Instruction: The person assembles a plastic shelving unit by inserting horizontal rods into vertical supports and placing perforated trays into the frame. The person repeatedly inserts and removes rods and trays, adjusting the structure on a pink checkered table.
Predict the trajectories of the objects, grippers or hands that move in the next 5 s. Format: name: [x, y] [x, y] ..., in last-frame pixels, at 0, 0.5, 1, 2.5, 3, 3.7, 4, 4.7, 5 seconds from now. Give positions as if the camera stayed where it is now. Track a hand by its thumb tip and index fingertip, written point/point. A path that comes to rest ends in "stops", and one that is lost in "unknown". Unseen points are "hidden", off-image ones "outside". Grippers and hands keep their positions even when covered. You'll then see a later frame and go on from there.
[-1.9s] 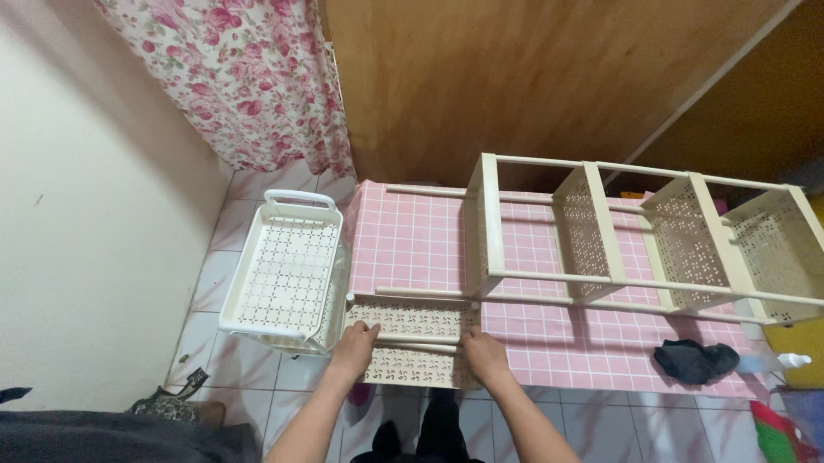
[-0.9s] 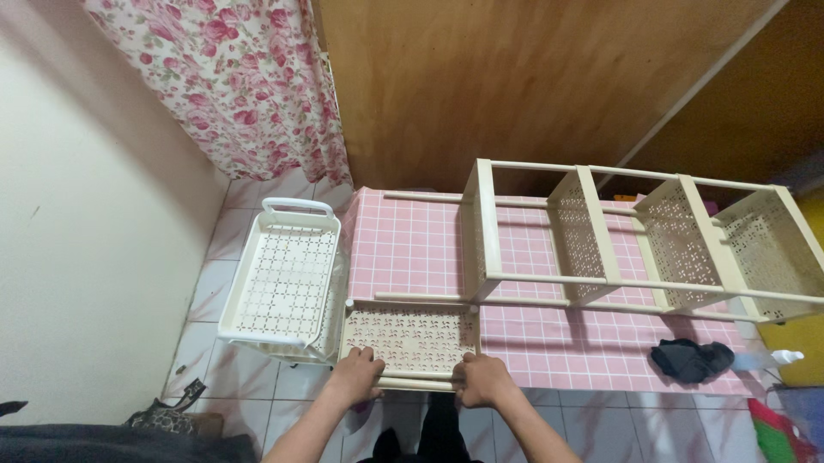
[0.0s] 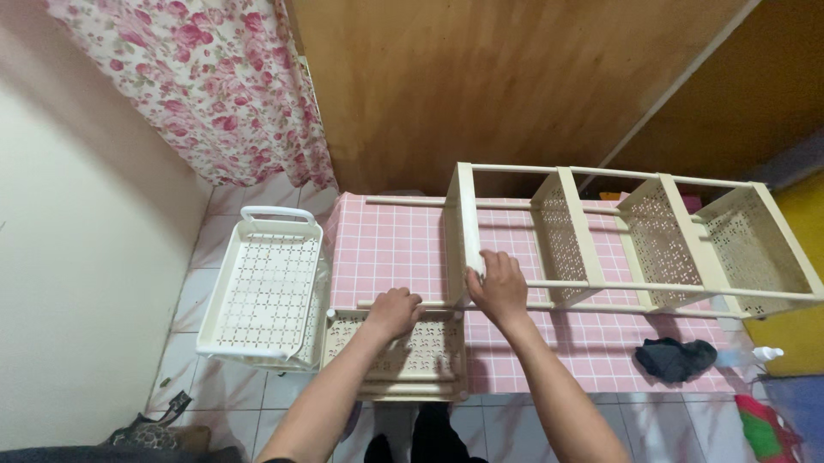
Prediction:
cream plastic rod: [404, 305] [399, 309] [398, 301] [384, 281] [375, 292] [396, 336] [395, 346] [395, 366] [389, 369]
left hand: [422, 311]/[417, 304] [435, 304]/[439, 302] [436, 299]/[439, 297] [431, 279]/[423, 277] [425, 296]/[423, 292] [350, 343]/[356, 335] [349, 348]/[354, 345] [358, 358]/[354, 350] [375, 311]/[369, 298]
right hand: [468, 273]/[482, 257] [464, 252]/[473, 216] [466, 242]/[475, 207] [465, 242]/[475, 205] [440, 303]/[432, 275] [449, 341]/[447, 336] [445, 346]/[443, 344] [442, 364]/[439, 359] [451, 303]/[447, 296]

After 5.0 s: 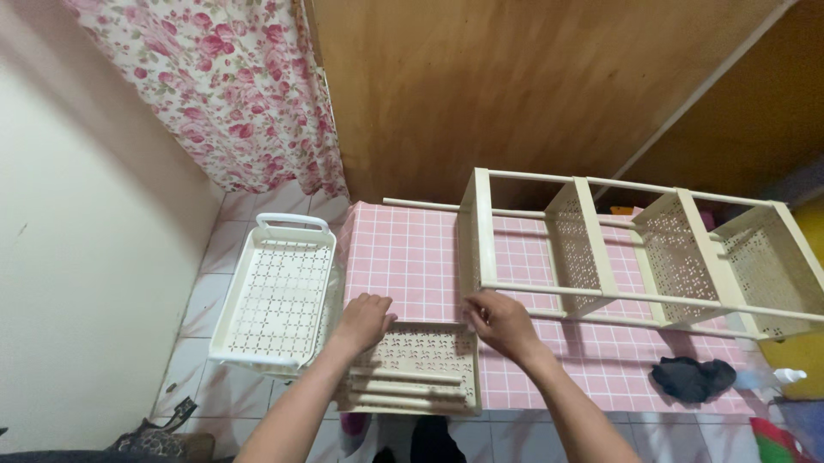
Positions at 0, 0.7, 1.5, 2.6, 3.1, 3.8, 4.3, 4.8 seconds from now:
left hand: [394, 317]/[388, 304] [458, 214]/[449, 208] [466, 204]/[461, 200] [467, 202]/[457, 202] [466, 208]/[447, 212] [467, 203]/[444, 209] [448, 191]/[437, 189] [447, 190]/[435, 184]
right hand: [472, 310]/[468, 303] [483, 175]/[490, 160] [479, 169]/[483, 170] [479, 170]/[483, 171] [481, 170]/[483, 171] [481, 169]/[482, 171] [475, 172]/[481, 171] [471, 193]/[469, 187]

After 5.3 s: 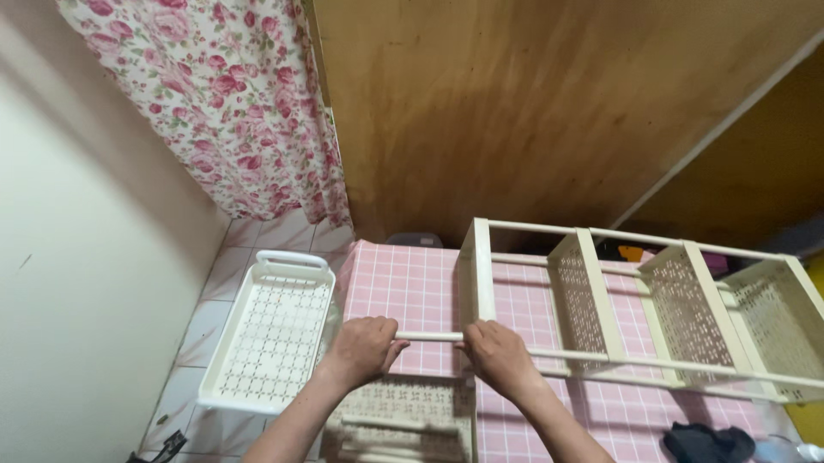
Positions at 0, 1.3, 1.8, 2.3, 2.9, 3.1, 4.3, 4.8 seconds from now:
cream plastic shelving frame: [641, 315] [641, 315] [641, 315] [641, 315] [648, 310] [639, 310] [585, 283] [572, 294]
cream plastic rod: [418, 336] [410, 433] [408, 412] [404, 421] [413, 408] stops
left hand: [406, 347]/[388, 339] [394, 429]/[379, 425] [389, 417]/[381, 406] [386, 422]/[381, 406] [521, 376]/[509, 358] [589, 360]/[575, 340] [571, 321]/[552, 311] [546, 325]/[527, 315]
right hand: [457, 346]/[474, 344] [425, 432]/[446, 435] [435, 418]/[434, 408] [434, 425]/[429, 413] [649, 372]/[653, 354] [708, 348]/[725, 332] [677, 311]/[686, 308] [650, 315]/[661, 316]

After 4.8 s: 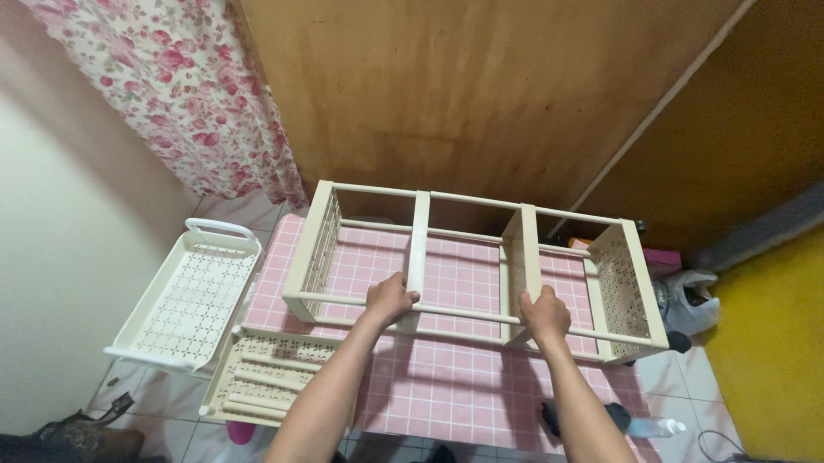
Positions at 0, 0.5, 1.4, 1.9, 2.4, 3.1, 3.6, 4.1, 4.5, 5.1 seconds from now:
cream perforated tray: [281, 379] [281, 379] [291, 386] [297, 374] stops
left hand: [417, 296]/[405, 286] [373, 293]/[367, 280] [236, 367]/[226, 357] [295, 283]/[296, 284] [297, 286]/[298, 292] [321, 185]/[315, 190] [335, 177]/[334, 188] [332, 179]/[329, 189] [332, 183]/[329, 191] [298, 220]/[297, 225]
right hand: [524, 293]/[539, 296] [507, 305]/[528, 295] [353, 387]/[363, 375] [295, 307]/[304, 296] [291, 304]/[305, 299] [340, 194]/[344, 182] [341, 190]/[339, 189] [333, 190]/[338, 191] [334, 196]/[342, 197] [368, 224]/[378, 198]

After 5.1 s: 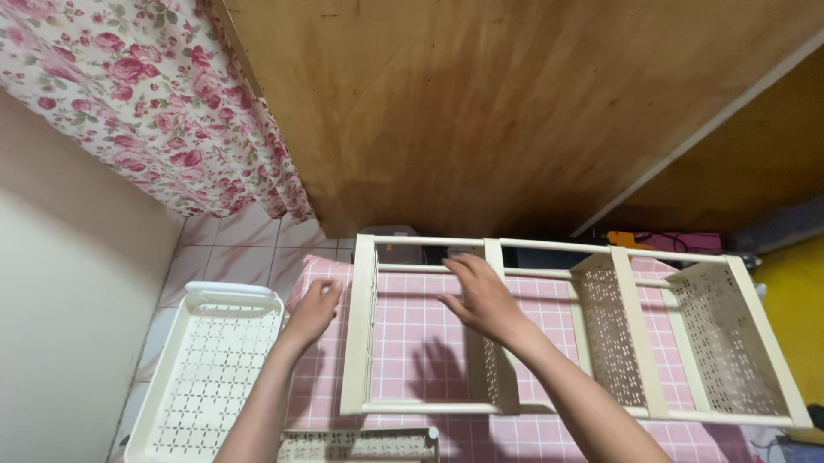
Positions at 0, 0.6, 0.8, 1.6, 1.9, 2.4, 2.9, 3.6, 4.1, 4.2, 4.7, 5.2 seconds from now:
cream plastic shelving frame: [560, 332] [560, 332] [546, 327] [575, 310] [585, 314] [571, 309] [562, 307] [566, 326] stops
left hand: [338, 285]/[333, 284] [355, 424]/[349, 389] [348, 414]/[354, 396] [346, 364]/[344, 348] [336, 330]/[341, 318] [332, 283]/[336, 287] [327, 286]/[329, 288] [329, 258]/[311, 246] [332, 256]/[327, 256] [331, 255]/[326, 256] [306, 291]/[302, 288] [312, 343]/[319, 352]
right hand: [439, 298]/[446, 262] [538, 444]/[552, 449] [585, 422]/[639, 428] [660, 366]/[684, 351] [685, 345]/[706, 326] [659, 313]/[673, 301] [642, 306]/[659, 292] [404, 307]/[404, 273] [347, 270]/[350, 262] [347, 271]/[348, 263] [346, 345]/[341, 317] [330, 394]/[337, 389]

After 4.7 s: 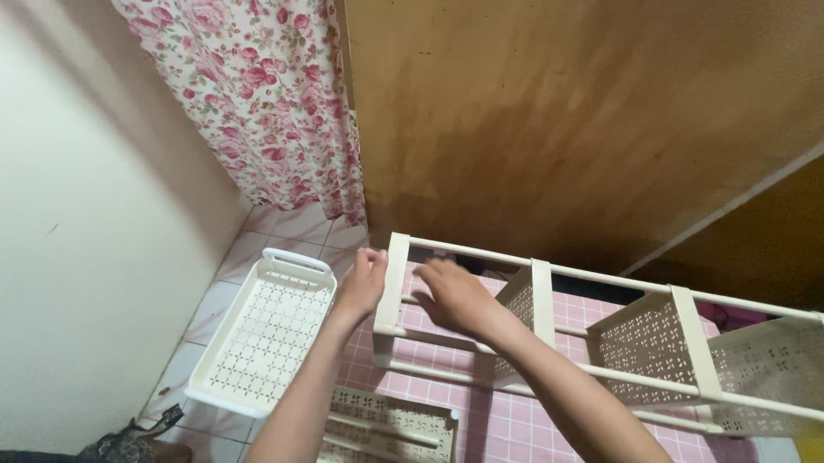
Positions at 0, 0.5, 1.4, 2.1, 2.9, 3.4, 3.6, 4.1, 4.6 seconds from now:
left hand: [383, 255]/[376, 256] [385, 295]/[385, 308] [384, 302]/[387, 309] [384, 364]/[383, 358] [384, 362]/[379, 364] [380, 363]/[378, 364] [380, 362]/[377, 356] [376, 324]/[382, 316] [400, 276]/[402, 277]
right hand: [417, 299]/[416, 275] [396, 337]/[403, 333] [397, 347]/[401, 328] [397, 359]/[395, 355] [389, 366]/[388, 355] [387, 367]/[389, 355] [390, 367]/[389, 354] [416, 304]/[416, 298] [411, 290]/[407, 282]

